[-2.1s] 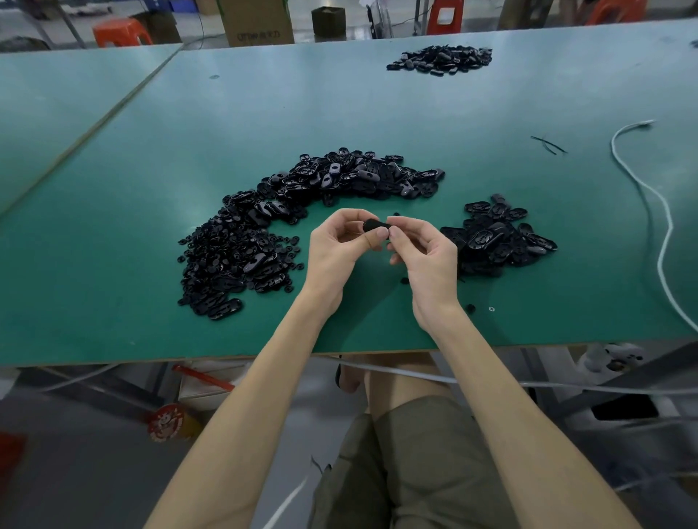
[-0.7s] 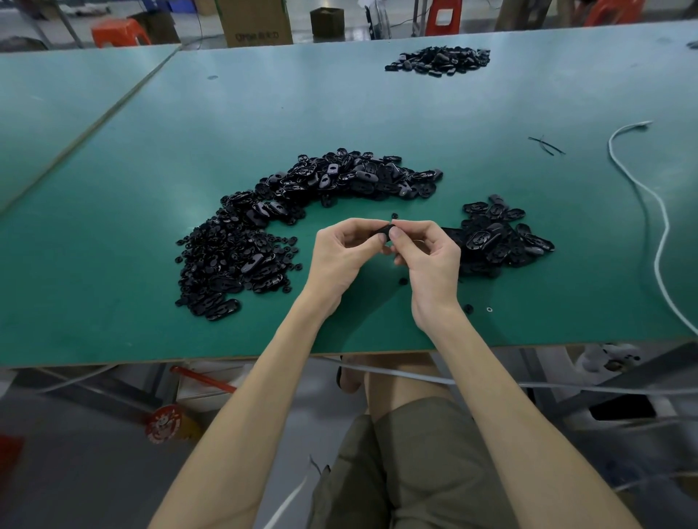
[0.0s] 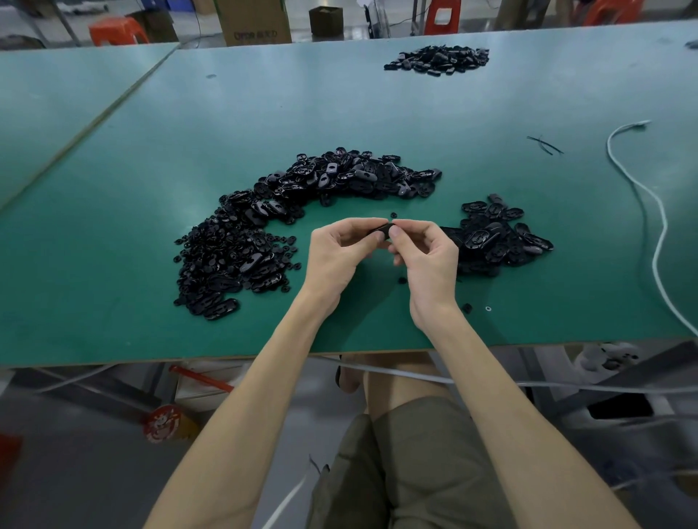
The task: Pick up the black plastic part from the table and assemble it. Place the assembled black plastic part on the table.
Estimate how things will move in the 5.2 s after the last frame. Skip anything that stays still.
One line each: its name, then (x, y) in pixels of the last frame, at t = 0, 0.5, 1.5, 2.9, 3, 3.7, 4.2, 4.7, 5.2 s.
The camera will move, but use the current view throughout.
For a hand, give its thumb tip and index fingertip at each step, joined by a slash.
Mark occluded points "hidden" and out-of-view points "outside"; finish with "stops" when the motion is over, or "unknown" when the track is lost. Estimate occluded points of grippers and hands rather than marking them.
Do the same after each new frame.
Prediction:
black oval plastic part: (385, 229) (425, 199) (449, 214) stops
black oval plastic part: hidden hidden hidden (387, 226) (387, 226) (392, 226) (403, 222) (396, 224) (388, 224)
left hand: (381, 238)/(384, 226) (413, 207)/(423, 195) (291, 214)/(285, 209) (308, 221)/(316, 221) (306, 222)/(315, 223) (368, 218)/(377, 221) (374, 231)/(378, 225) (383, 236)/(382, 230) (375, 234)/(375, 230)
right hand: (393, 233)/(394, 230) (391, 240)/(387, 236) (393, 239)/(391, 230) (390, 232)/(391, 231) (389, 233)/(390, 230) (396, 228)/(397, 217) (407, 227)/(414, 223) (395, 229)/(400, 225) (391, 232)/(395, 229)

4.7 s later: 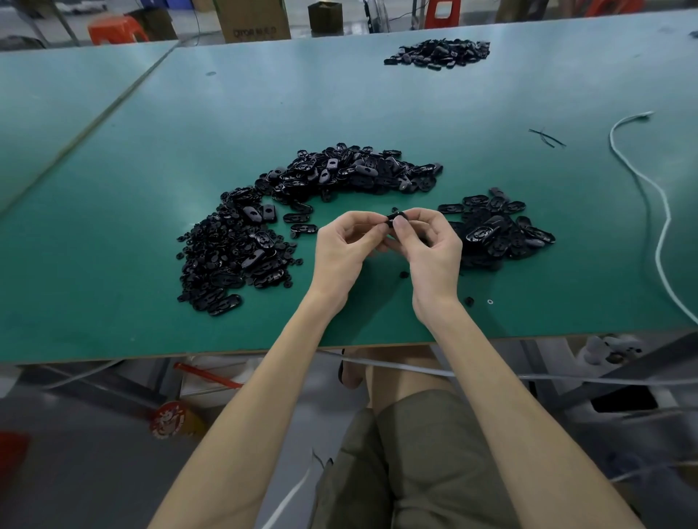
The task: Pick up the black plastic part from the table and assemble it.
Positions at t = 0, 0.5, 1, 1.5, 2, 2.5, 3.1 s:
black oval plastic part: (397, 219) (388, 219) (384, 223) (383, 225) (381, 224) (369, 219) (383, 222)
left hand: (383, 231)/(382, 226) (375, 229)/(375, 225) (376, 230)/(372, 227) (379, 228)/(370, 231) (380, 229)/(376, 228) (375, 219)/(366, 216) (384, 230)/(381, 222)
right hand: (396, 224)/(401, 221) (392, 228)/(396, 224) (387, 233)/(393, 231) (385, 235)/(392, 234) (389, 233)/(393, 230) (379, 229)/(384, 227) (394, 221)/(390, 223)

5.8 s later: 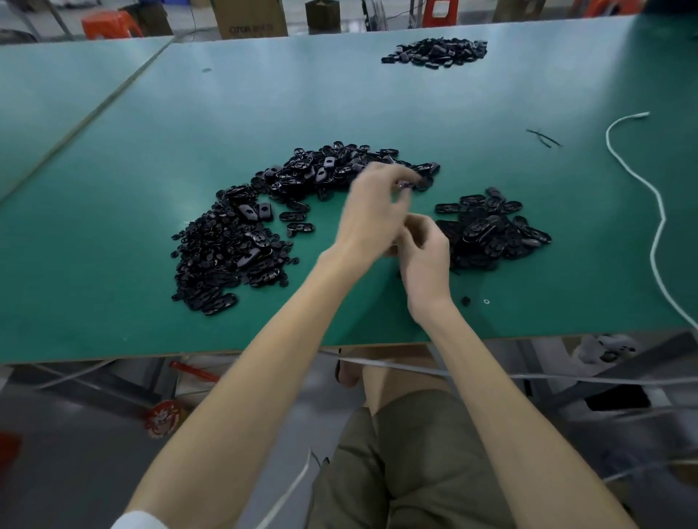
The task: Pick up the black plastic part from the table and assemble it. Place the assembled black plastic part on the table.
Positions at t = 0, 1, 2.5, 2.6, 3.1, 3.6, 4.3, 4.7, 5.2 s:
left hand: (401, 194)/(415, 180) (272, 205)/(263, 211) (290, 223)/(292, 214) (289, 222)/(289, 212) (295, 212)/(298, 203) (310, 236)/(305, 227) (314, 217)/(321, 213) (366, 213)/(362, 207) (381, 225)/(378, 219)

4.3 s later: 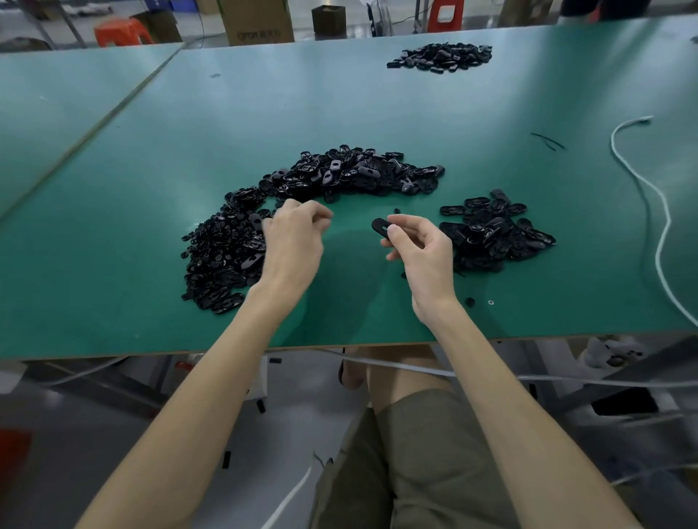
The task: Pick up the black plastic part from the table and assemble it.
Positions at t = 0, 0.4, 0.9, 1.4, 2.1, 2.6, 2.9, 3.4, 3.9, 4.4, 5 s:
left hand: (320, 219)/(327, 215) (371, 215)/(367, 209) (386, 226)/(383, 221) (382, 220)/(379, 217) (383, 225)/(383, 222) (376, 221)/(376, 219) (374, 221)/(376, 216) (372, 221)/(374, 218) (379, 224)/(382, 223) (382, 224)/(381, 225) (382, 228)/(379, 218)

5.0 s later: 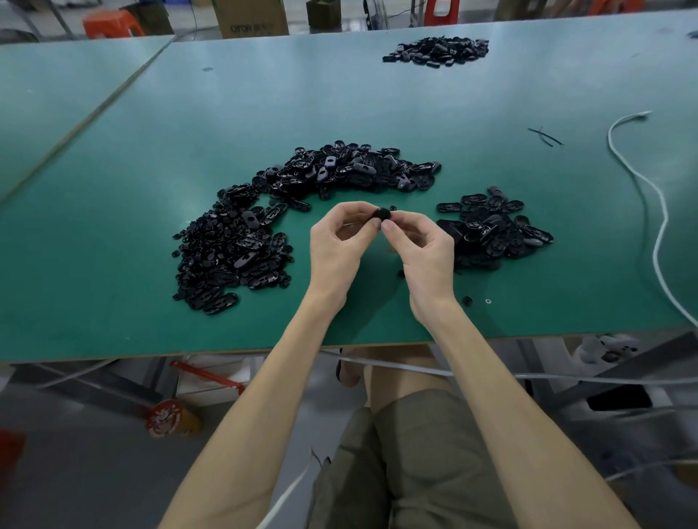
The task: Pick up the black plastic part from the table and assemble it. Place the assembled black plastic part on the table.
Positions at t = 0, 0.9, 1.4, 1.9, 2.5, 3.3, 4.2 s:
left hand: (378, 225)/(375, 216) (379, 240)/(384, 227) (383, 222)/(388, 209) (447, 201)/(464, 190) (286, 222)/(290, 211) (290, 249)/(280, 238) (307, 225)/(306, 227)
right hand: (385, 225)/(388, 217) (388, 231)/(391, 227) (407, 226)/(398, 216) (407, 237)/(395, 230) (399, 233)/(392, 221) (394, 223)/(393, 220) (392, 225)/(390, 223)

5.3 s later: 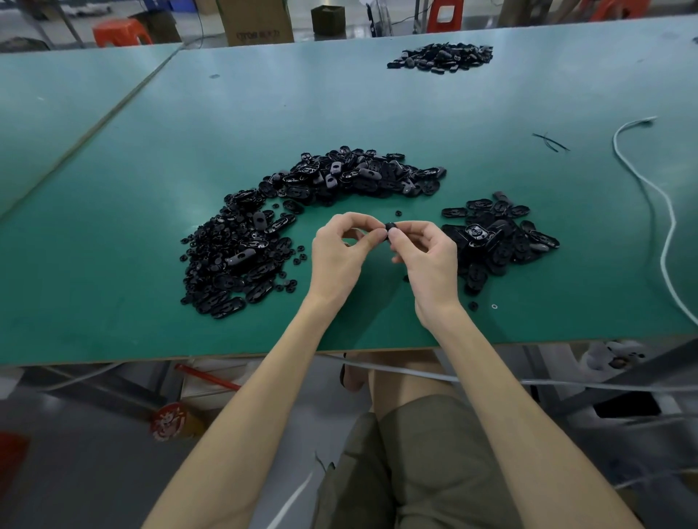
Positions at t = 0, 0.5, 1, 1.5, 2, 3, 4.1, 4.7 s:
black oval plastic part: (390, 229) (392, 240) (391, 236) (385, 230) (388, 230) (368, 237) (390, 231) (387, 233)
left hand: (382, 233)/(379, 232) (388, 246)/(383, 241) (393, 243)/(388, 240) (389, 240)/(386, 229) (384, 239)/(386, 227) (353, 257)/(375, 232) (312, 249)/(304, 241) (352, 257)/(354, 254)
right hand: (394, 233)/(395, 229) (400, 232)/(395, 231) (400, 232)/(393, 226) (392, 229)/(396, 230) (392, 233)/(394, 231) (376, 241)/(380, 239) (404, 230)/(406, 228) (400, 231)/(402, 229)

